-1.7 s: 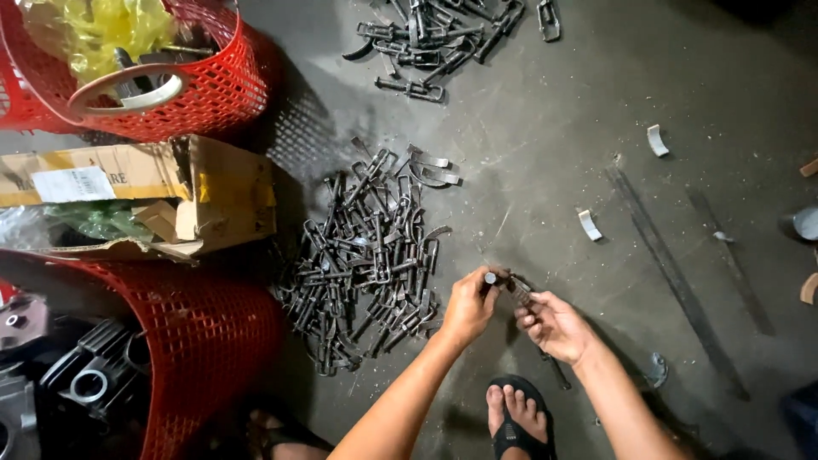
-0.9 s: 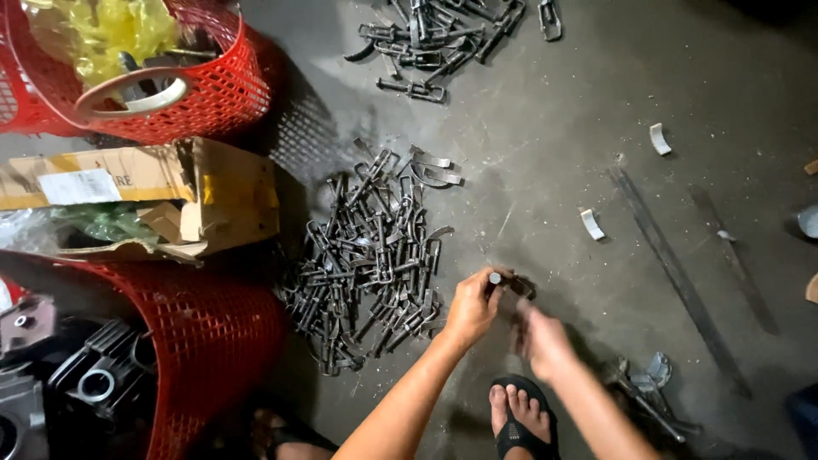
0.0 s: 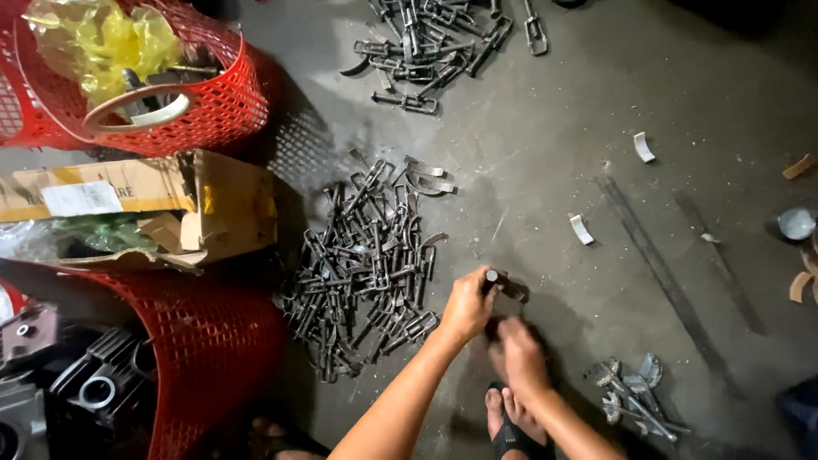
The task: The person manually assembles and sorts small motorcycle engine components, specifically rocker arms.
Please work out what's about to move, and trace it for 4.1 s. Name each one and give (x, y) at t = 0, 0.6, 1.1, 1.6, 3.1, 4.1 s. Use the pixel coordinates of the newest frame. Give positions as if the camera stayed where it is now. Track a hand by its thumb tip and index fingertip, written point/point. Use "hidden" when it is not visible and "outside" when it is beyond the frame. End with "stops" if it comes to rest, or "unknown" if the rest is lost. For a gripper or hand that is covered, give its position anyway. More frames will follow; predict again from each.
metal screw clamp with long bolt: (489, 280) (496, 279) (504, 276) (504, 274) (509, 296) outside
small curved metal shoe: (515, 291) (518, 290) (517, 293) (517, 296) (508, 289) outside
left hand: (499, 287)/(494, 278) (499, 287)/(498, 276) (510, 281)/(497, 272) (514, 285)/(513, 261) (515, 300)/(501, 277) outside
right hand: (496, 349)/(493, 333) (521, 304)/(527, 288) (516, 303)/(519, 285) (521, 311)/(520, 287) (523, 310)/(529, 300) outside

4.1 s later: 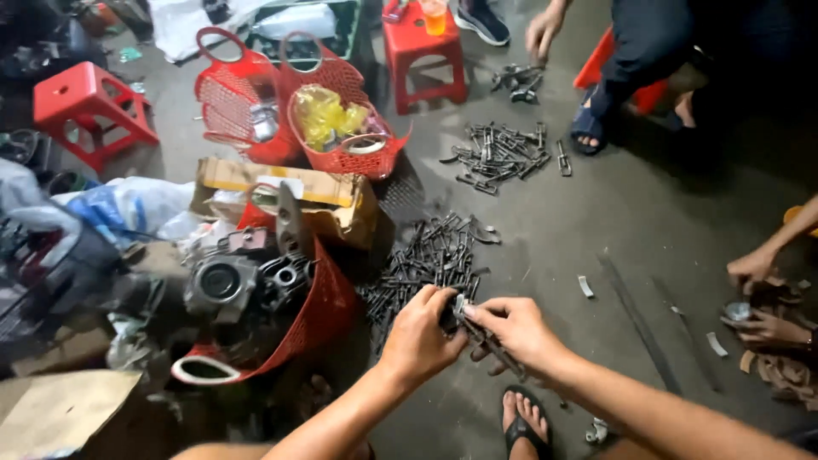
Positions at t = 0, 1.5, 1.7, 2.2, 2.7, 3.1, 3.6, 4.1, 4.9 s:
metal screw clamp with long bolt: (476, 330) (452, 372) (445, 372) (438, 355) (434, 351) stops
small curved metal shoe: (459, 308) (443, 358) (437, 354) (420, 333) (416, 331) stops
left hand: (462, 331)/(453, 292) (442, 382)/(440, 334) (435, 373)/(428, 328) (421, 352)/(412, 308) stops
right hand: (466, 309)/(465, 324) (458, 369)/(458, 369) (456, 381)/(452, 363) (457, 377)/(466, 362) (454, 373)/(463, 364) (457, 368)/(464, 363) (460, 366)/(464, 356) (459, 360)/(464, 356) (460, 359)/(465, 363)

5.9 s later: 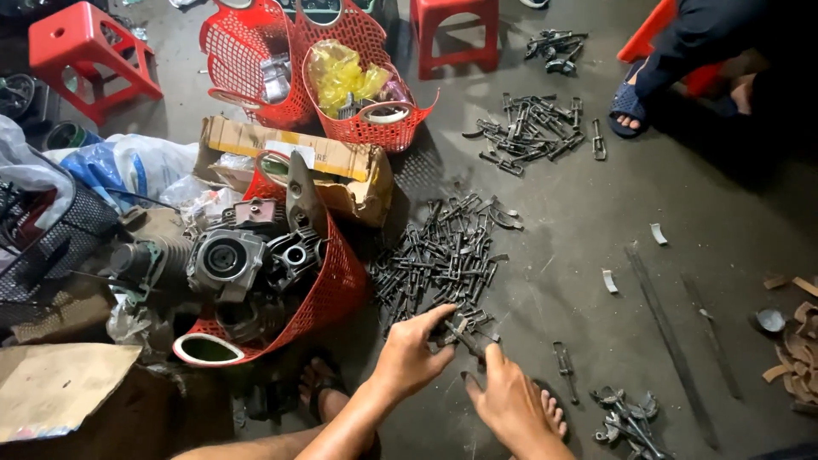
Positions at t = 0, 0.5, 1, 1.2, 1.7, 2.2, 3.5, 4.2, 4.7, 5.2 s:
metal screw clamp with long bolt: (467, 341) (472, 361) (472, 344) (469, 348) (461, 356) (466, 350) (466, 334) (465, 360) stops
small curved metal shoe: (454, 331) (458, 348) (457, 334) (454, 336) (447, 343) (447, 338) (431, 327) (439, 357) stops
dark metal screw clamp with open frame: (564, 368) (564, 368) (564, 368) (564, 368) (564, 368) (564, 368) hidden (501, 363) stops
left hand: (448, 348)/(451, 305) (452, 365)/(459, 324) (465, 366)/(439, 285) (466, 362)/(436, 284) (454, 356)/(436, 290) (455, 348)/(462, 303) (445, 337)/(438, 301) (453, 379)/(468, 370) (453, 387)/(479, 373) (457, 377)/(469, 362)
right hand: (470, 378)/(489, 357) (474, 397)/(484, 398) (497, 370)/(499, 358) (496, 378)/(495, 351) (489, 386)/(487, 359) (488, 364)/(484, 363) (517, 296)/(507, 301) (480, 360)/(498, 342) (477, 366)/(499, 340) (488, 353)/(505, 342)

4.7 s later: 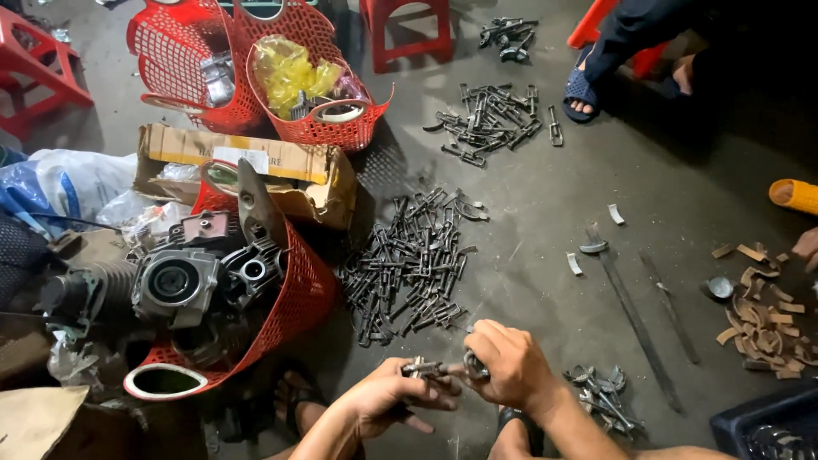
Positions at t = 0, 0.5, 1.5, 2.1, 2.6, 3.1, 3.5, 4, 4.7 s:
metal screw clamp with long bolt: (441, 369) (440, 364) (441, 340) (457, 338) (435, 344) (425, 328) (435, 349) (448, 360) (426, 349)
small curved metal shoe: (417, 368) (417, 363) (413, 341) (430, 361) (408, 351) (390, 342) (409, 356) (404, 351) (398, 345)
dark metal screw clamp with open frame: (476, 367) (477, 362) (490, 337) (505, 319) (482, 338) (493, 316) (479, 355) (483, 371) (476, 357)
left hand: (430, 393)/(455, 373) (433, 382)/(443, 364) (425, 357)/(421, 329) (438, 404)/(442, 336) (424, 360)/(414, 337) (407, 348)/(397, 329) (400, 351)/(403, 333) (429, 373)/(424, 355) (414, 367)/(423, 327)
right hand: (452, 370)/(472, 341) (462, 354)/(477, 341) (478, 322)/(482, 331) (492, 307)/(493, 330) (465, 324)/(474, 330) (490, 307)/(481, 327) (466, 316)/(463, 343) (464, 328)/(467, 355) (457, 344)/(466, 342)

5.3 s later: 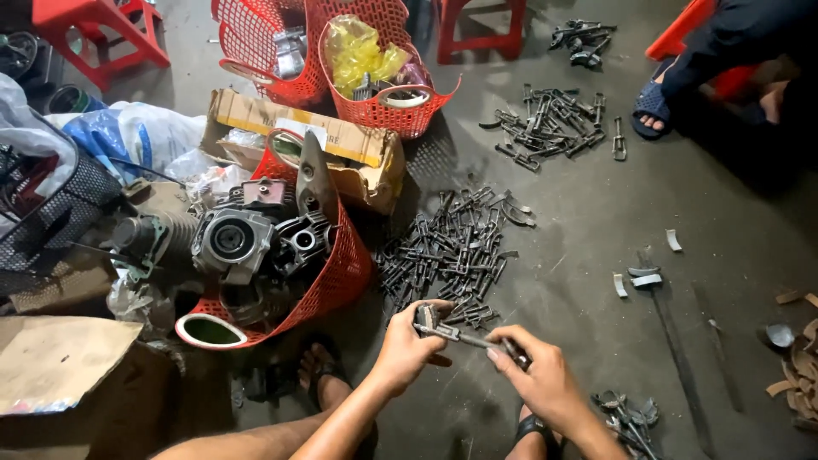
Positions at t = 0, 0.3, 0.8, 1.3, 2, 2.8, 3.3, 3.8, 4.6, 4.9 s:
metal screw clamp with long bolt: (460, 336) (461, 339) (460, 341) (463, 345) (463, 342) (466, 342) (464, 347) (473, 355) stops
small curved metal shoe: (427, 319) (429, 321) (434, 322) (436, 325) (438, 328) (438, 336) (438, 335) (440, 346) (452, 348) (448, 345)
dark metal screw clamp with open frame: (516, 355) (512, 357) (514, 354) (511, 362) (518, 357) (526, 358) (516, 359) (531, 366) (524, 376) (536, 367)
left hand: (442, 342)/(451, 307) (445, 341)/(453, 306) (448, 342)/(456, 303) (444, 348)/(455, 306) (443, 354)/(454, 316) (435, 307)/(462, 329) (450, 352)/(442, 331) (456, 347)/(449, 318) (473, 372)/(470, 351) (474, 358)/(466, 337)
right hand: (492, 354)/(494, 342) (487, 355)/(493, 343) (494, 346)/(499, 358) (497, 346)/(496, 370) (496, 348)/(499, 368) (501, 346)/(504, 369) (492, 354)/(494, 372) (515, 349)/(517, 354) (509, 354)/(518, 354) (527, 342)/(526, 341)

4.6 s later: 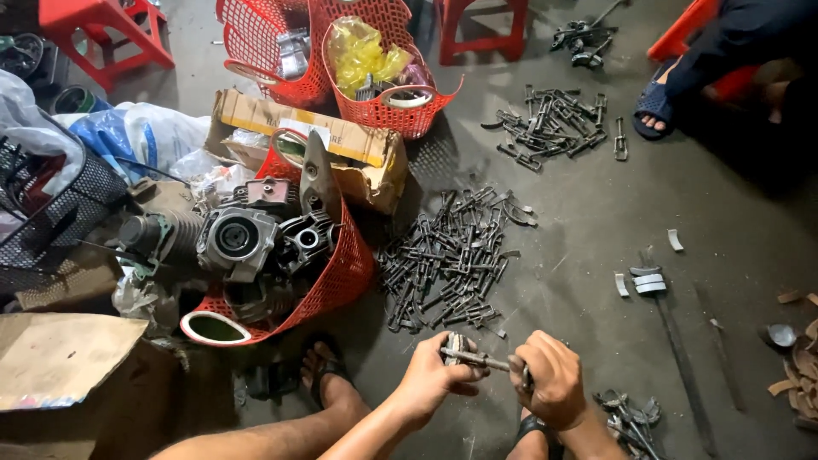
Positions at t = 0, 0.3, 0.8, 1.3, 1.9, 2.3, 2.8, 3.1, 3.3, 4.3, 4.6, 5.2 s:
metal screw clamp with long bolt: (478, 359) (479, 353) (479, 342) (490, 341) (491, 363) (490, 361) (483, 365) (474, 360) (479, 364) (481, 381) (481, 372) (481, 365)
small curved metal shoe: (455, 349) (451, 346) (453, 330) (464, 346) (467, 368) (466, 361) (458, 367) (451, 356) (457, 359) (462, 374) (459, 366) (455, 359)
dark metal screw clamp with open frame: (527, 377) (539, 368) (536, 356) (548, 339) (546, 378) (547, 391) (531, 350) (527, 364) (529, 375) (525, 404) (523, 396) (532, 377)
left hand: (476, 373)/(473, 352) (477, 358)/(469, 337) (469, 342)/(465, 314) (469, 378)/(482, 331) (447, 318)/(459, 374) (454, 325)/(464, 388) (485, 384)/(483, 373) (473, 369)/(472, 347) (479, 377)/(480, 350) (470, 401)/(495, 395) (467, 389)/(478, 371) (474, 383)/(477, 364)
right hand: (512, 355)/(521, 355) (530, 343)/(529, 342) (524, 336)/(525, 348) (535, 317)/(538, 344) (522, 334)/(533, 359) (517, 341)/(531, 362) (511, 335)/(519, 347) (506, 348)/(512, 348) (507, 352)/(517, 354) (494, 388)/(515, 375) (511, 368)/(518, 367) (516, 353)/(521, 356)

